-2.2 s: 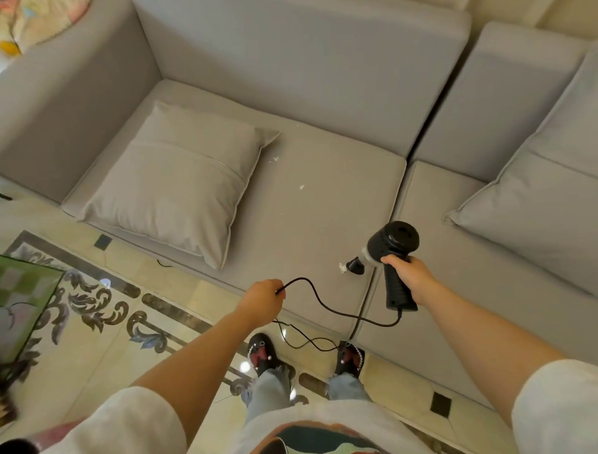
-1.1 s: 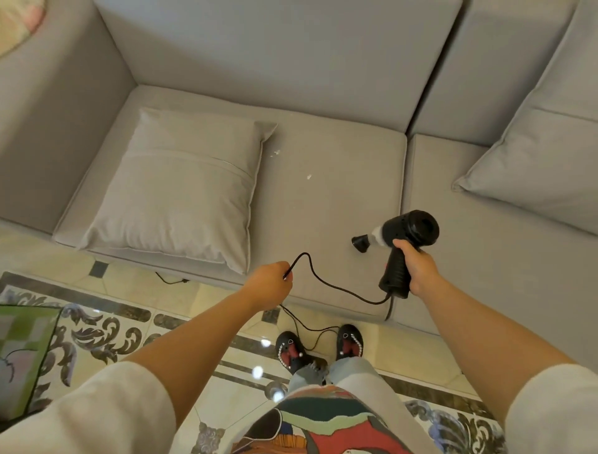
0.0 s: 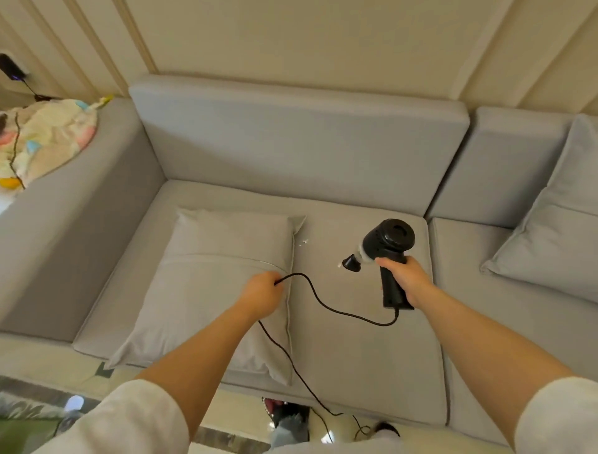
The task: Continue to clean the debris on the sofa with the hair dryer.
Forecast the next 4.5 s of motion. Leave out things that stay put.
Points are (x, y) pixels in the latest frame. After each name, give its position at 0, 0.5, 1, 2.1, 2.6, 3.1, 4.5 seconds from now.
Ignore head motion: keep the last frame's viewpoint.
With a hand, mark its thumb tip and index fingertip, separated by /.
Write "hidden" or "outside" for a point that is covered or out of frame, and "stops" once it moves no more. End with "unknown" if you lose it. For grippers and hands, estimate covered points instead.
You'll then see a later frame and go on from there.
black handheld vacuum cleaner: (387, 245) (373, 234) (365, 234) (365, 254) (367, 227) (334, 199) (348, 206)
black power cord: (332, 310) (321, 289) (327, 284) (340, 312) (334, 278) (294, 247) (311, 249)
left hand: (278, 281)/(279, 292) (279, 275)/(279, 285) (288, 278)/(291, 289) (297, 296)/(299, 307) (288, 268)/(294, 277) (260, 250)/(264, 257) (277, 243)/(280, 251)
right hand: (374, 261)/(384, 263) (362, 244)/(373, 250) (357, 242)/(365, 250) (360, 265)/(367, 271) (361, 238)/(366, 245) (325, 208)/(332, 215) (340, 216)/(346, 223)

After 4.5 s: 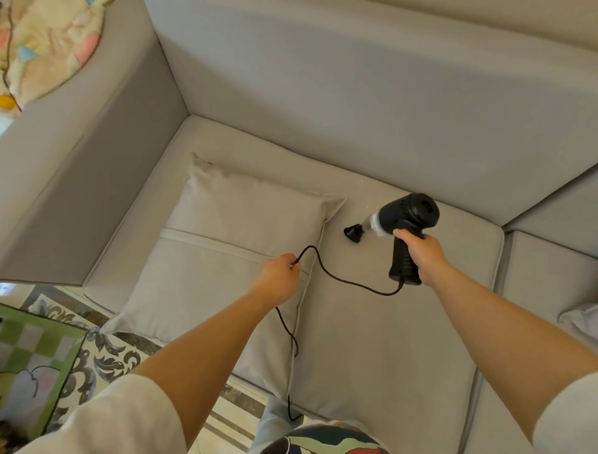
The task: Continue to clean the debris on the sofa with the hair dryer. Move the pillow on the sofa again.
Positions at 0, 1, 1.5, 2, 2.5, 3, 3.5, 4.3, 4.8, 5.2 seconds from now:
black handheld vacuum cleaner: (407, 218) (447, 187) (427, 178) (413, 164) (397, 157) (396, 177) (417, 227) (265, 262) (58, 277) (101, 273)
black power cord: (340, 280) (365, 235) (354, 233) (340, 220) (332, 219) (346, 242) (360, 287) (239, 425) (91, 448) (117, 417)
left hand: (295, 261)/(298, 272) (319, 231)/(323, 240) (312, 228)/(317, 237) (302, 223)/(306, 231) (295, 223)/(301, 230) (305, 237)/(312, 243) (321, 265)/(322, 276) (271, 357)/(261, 321) (87, 351)/(70, 326) (127, 344)/(106, 327)
right hand: (392, 231)/(398, 239) (425, 196)/(434, 203) (409, 191)/(417, 198) (394, 177)/(405, 182) (380, 172)/(392, 176) (384, 196)/(393, 198) (402, 243)/(411, 247) (251, 301)/(251, 285) (233, 302)/(243, 299) (261, 278)/(274, 281)

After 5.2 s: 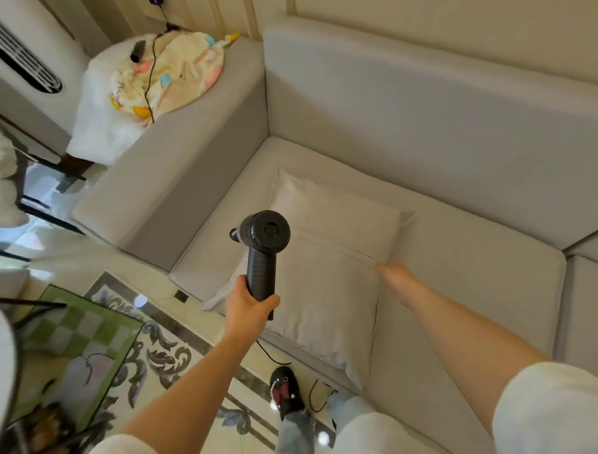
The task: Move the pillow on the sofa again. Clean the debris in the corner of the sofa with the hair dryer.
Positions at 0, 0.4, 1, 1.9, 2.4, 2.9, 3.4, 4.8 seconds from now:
black handheld vacuum cleaner: (263, 240) (279, 232) (255, 231) (409, 202) (588, 206) (573, 212) (573, 227) (313, 214)
black power cord: (273, 359) (294, 327) (313, 375) (299, 364) (476, 369) (469, 362) (412, 367) (265, 282)
gray square pillow: (320, 267) (326, 266) (312, 249) outside outside (556, 244) stops
left hand: (278, 300)/(262, 284) (296, 282)/(283, 270) (271, 286)/(254, 273) (390, 285)/(377, 254) (556, 288)/(541, 259) (554, 286)/(537, 258) (517, 297)/(501, 267) (206, 264)/(205, 280)
right hand: (371, 264)/(374, 270) (361, 260)/(386, 276) (330, 232)/(326, 228) outside outside outside/(591, 262) (527, 245)/(515, 239) (307, 235)/(317, 230)

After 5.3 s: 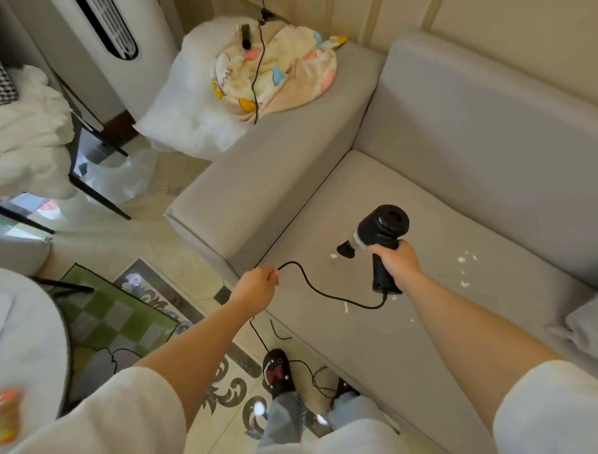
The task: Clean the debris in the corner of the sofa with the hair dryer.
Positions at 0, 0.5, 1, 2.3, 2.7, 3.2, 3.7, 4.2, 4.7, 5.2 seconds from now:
black handheld vacuum cleaner: (382, 232) (371, 220) (363, 236) (468, 279) (455, 271) (447, 268) (487, 293) (506, 306) (576, 309) (554, 298)
black power cord: (322, 293) (311, 273) (319, 293) (405, 326) (416, 325) (411, 322) (446, 337) (459, 346) (486, 317) (477, 313)
left hand: (274, 268)/(276, 283) (273, 268)/(274, 280) (281, 270)/(282, 284) (367, 285)/(367, 298) (372, 286)/(369, 299) (367, 284)/(365, 299) (401, 288)/(395, 302) (416, 292)/(407, 304) (435, 284)/(433, 294) (435, 279)/(427, 289)
right hand: (368, 246)/(380, 246) (356, 229)/(368, 231) (354, 248)/(361, 250) (455, 290)/(459, 294) (445, 283)/(448, 285) (439, 280)/(441, 282) (478, 306)/(482, 310) (495, 317)/(499, 323) (556, 307)/(554, 318) (537, 300)/(536, 310)

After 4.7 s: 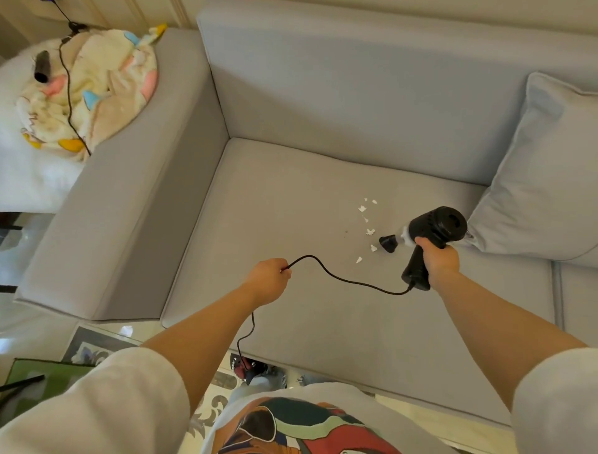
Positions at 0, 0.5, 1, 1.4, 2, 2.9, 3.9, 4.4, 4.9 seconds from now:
black handheld vacuum cleaner: (433, 231) (416, 227) (412, 235) (417, 232) (425, 215) (414, 198) (407, 175) (400, 181) (390, 191)
black power cord: (340, 279) (337, 276) (335, 280) (337, 279) (343, 260) (338, 247) (330, 228) (330, 239) (319, 243)
left hand: (286, 266)/(288, 277) (286, 261)/(287, 271) (288, 261)/(288, 271) (288, 261)/(289, 270) (294, 252)/(297, 263) (287, 245)/(294, 252) (284, 238)/(291, 247) (284, 241)/(291, 250) (279, 243)/(279, 253)
right hand: (414, 238)/(422, 246) (400, 236)/(409, 242) (397, 243)/(402, 250) (402, 239)/(409, 248) (409, 222)/(416, 229) (399, 208)/(406, 213) (391, 181)/(399, 186) (385, 190)/(393, 195) (384, 192)/(383, 201)

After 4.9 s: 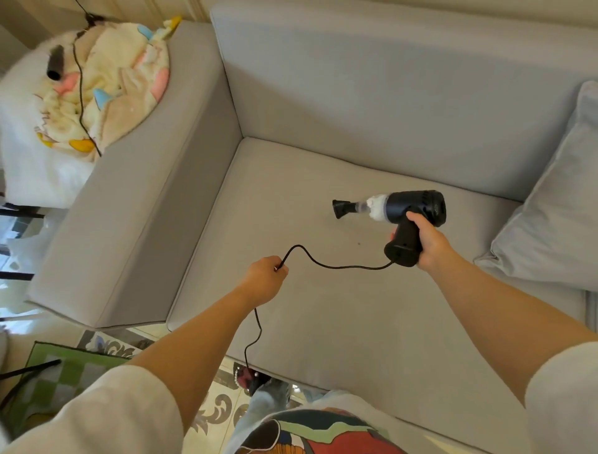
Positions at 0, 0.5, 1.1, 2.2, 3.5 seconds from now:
black handheld vacuum cleaner: (409, 212) (327, 177) (23, 203) (70, 126) (89, 143)
black power cord: (327, 267) (268, 269) (23, 309) (47, 293) (96, 247)
left hand: (283, 265)/(283, 276) (230, 264)/(229, 262) (5, 282)/(40, 259) (93, 230)/(97, 201) (79, 196)/(77, 180)
right hand: (402, 214)/(400, 221) (322, 196)/(314, 193) (14, 244)/(19, 226) (45, 156)/(66, 152) (94, 171)/(95, 177)

